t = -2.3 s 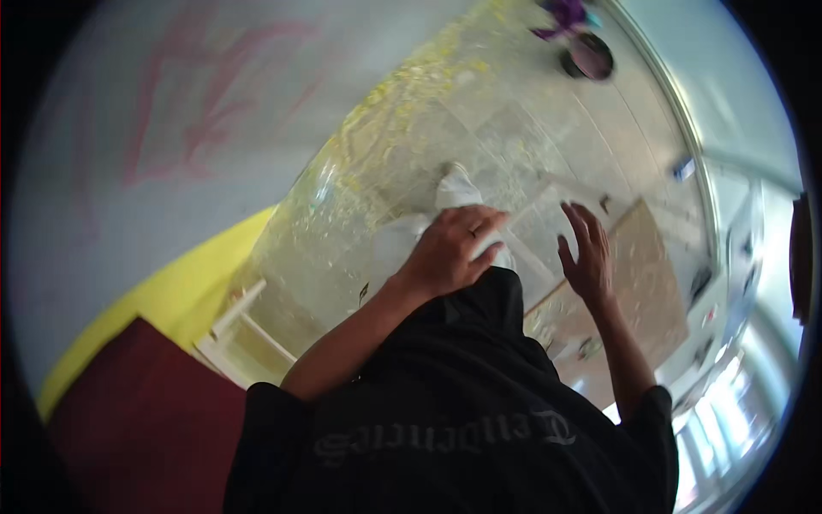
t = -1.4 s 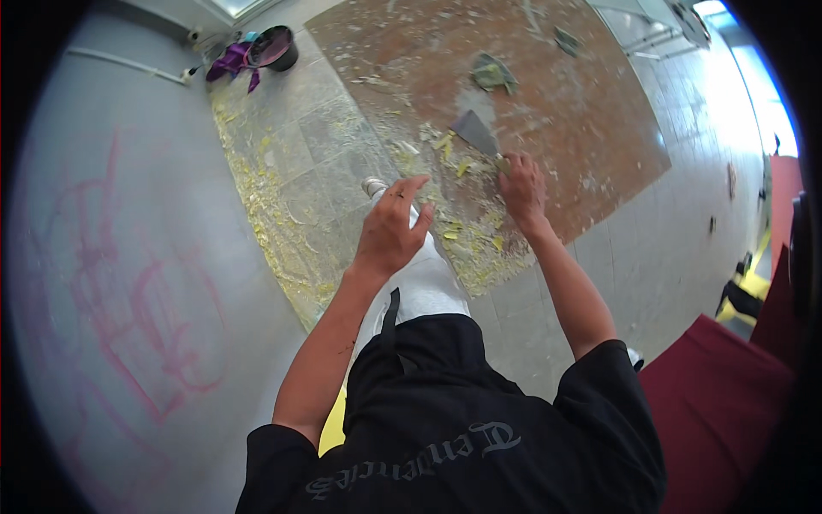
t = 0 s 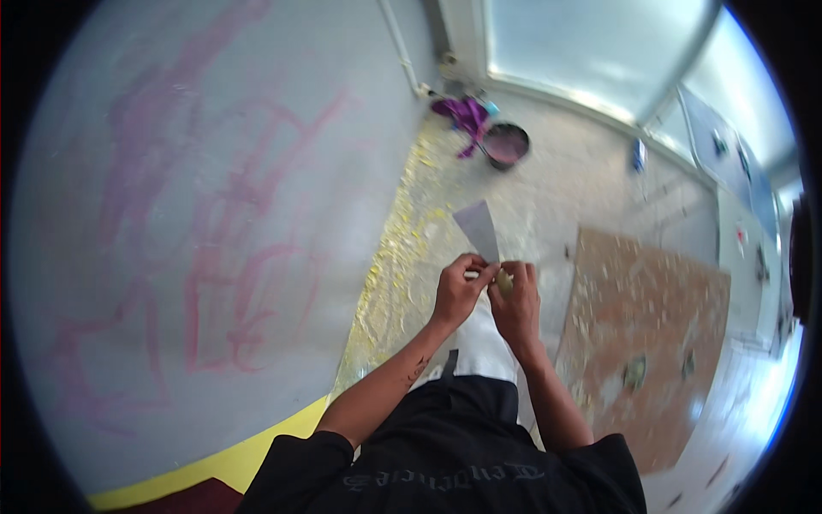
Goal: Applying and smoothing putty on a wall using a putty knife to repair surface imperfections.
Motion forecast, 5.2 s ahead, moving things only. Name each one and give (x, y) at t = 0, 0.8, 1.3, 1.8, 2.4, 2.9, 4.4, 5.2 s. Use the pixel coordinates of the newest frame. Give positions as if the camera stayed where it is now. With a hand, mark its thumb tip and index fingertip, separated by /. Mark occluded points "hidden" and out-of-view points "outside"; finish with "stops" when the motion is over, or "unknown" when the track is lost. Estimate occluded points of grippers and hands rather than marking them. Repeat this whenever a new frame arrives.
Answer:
metal putty knife with wooden handle: (485, 244) (283, 123) (230, 70) (217, 116) (192, 143) (202, 215) (205, 203) (191, 160)
left hand: (495, 268)/(489, 270) (293, 139)/(294, 139) (288, 284)/(286, 286) (451, 382)/(456, 383) (400, 367)/(402, 367) (244, 248)/(237, 242) (226, 283)/(230, 286) (237, 400)/(234, 407)
right hand: (494, 282)/(506, 267) (302, 139)/(301, 115) (255, 68)/(235, 65) (242, 107)/(218, 103) (206, 135)/(194, 135) (202, 193)/(200, 197) (214, 183)/(211, 176) (219, 157)/(193, 154)

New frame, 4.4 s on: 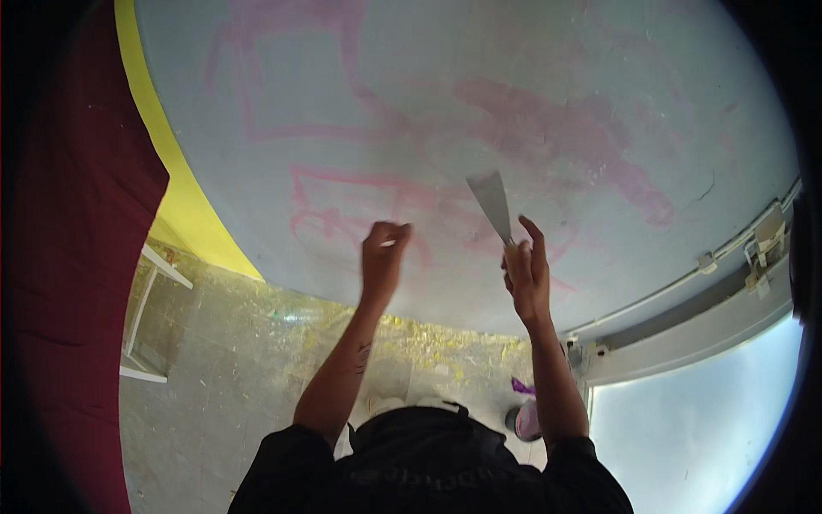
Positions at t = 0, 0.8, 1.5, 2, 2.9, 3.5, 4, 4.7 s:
metal putty knife with wooden handle: (500, 220) (534, 186) (544, 93) (545, 99) (546, 106) (548, 131) (549, 101) (559, 98)
left hand: (409, 234)/(404, 233) (266, 226)/(258, 223) (281, 235)/(277, 228) (280, 232)/(276, 226) (273, 247)/(267, 241) (249, 282)/(247, 279) (298, 236)/(294, 226) (250, 297)/(243, 291)
right hand: (525, 241)/(523, 222) (535, 219)/(541, 190) (550, 139)/(555, 107) (541, 139)/(552, 107) (545, 137)/(553, 108) (550, 167)/(556, 137) (558, 140)/(562, 109) (561, 130)/(562, 99)

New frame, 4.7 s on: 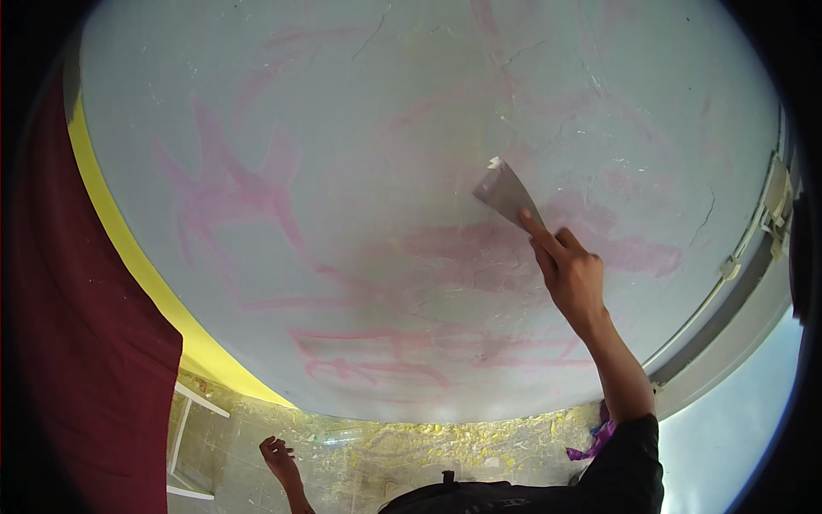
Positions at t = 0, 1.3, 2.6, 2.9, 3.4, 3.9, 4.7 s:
metal putty knife with wooden handle: (516, 206) (495, 210) (494, 208) (504, 226) (492, 175) (500, 234) (509, 181)
left hand: (279, 440)/(272, 435) (299, 431)/(289, 423) (300, 417)/(294, 412) (246, 278)/(237, 257) outside outside outside
right hand: (529, 239)/(518, 208) (513, 253)/(504, 215) (509, 248)/(501, 214) (517, 268)/(511, 234) (499, 228)/(501, 189) (495, 282)/(502, 243) (504, 240)/(512, 199)

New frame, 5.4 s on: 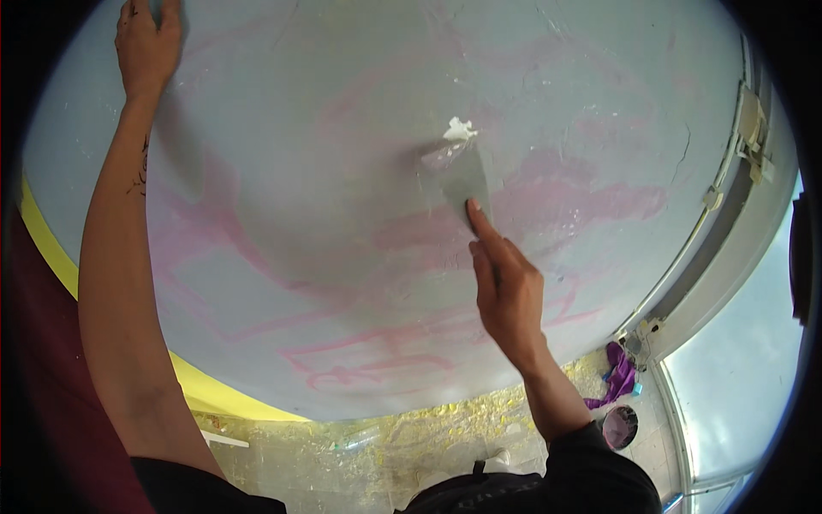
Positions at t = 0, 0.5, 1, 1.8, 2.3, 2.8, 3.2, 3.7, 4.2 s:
metal putty knife with wooden handle: (467, 191) (473, 176) (456, 165) (464, 185) (453, 147) (474, 198) (454, 208) (446, 136) (446, 192)
right hand: (476, 246)/(475, 202) (478, 230)/(477, 186) (462, 221)/(461, 177) (470, 239)/(469, 196) (464, 201)/(458, 155) (477, 251)/(474, 210) (461, 260)/(459, 219) (455, 197)/(452, 154) (453, 241)/(452, 202)

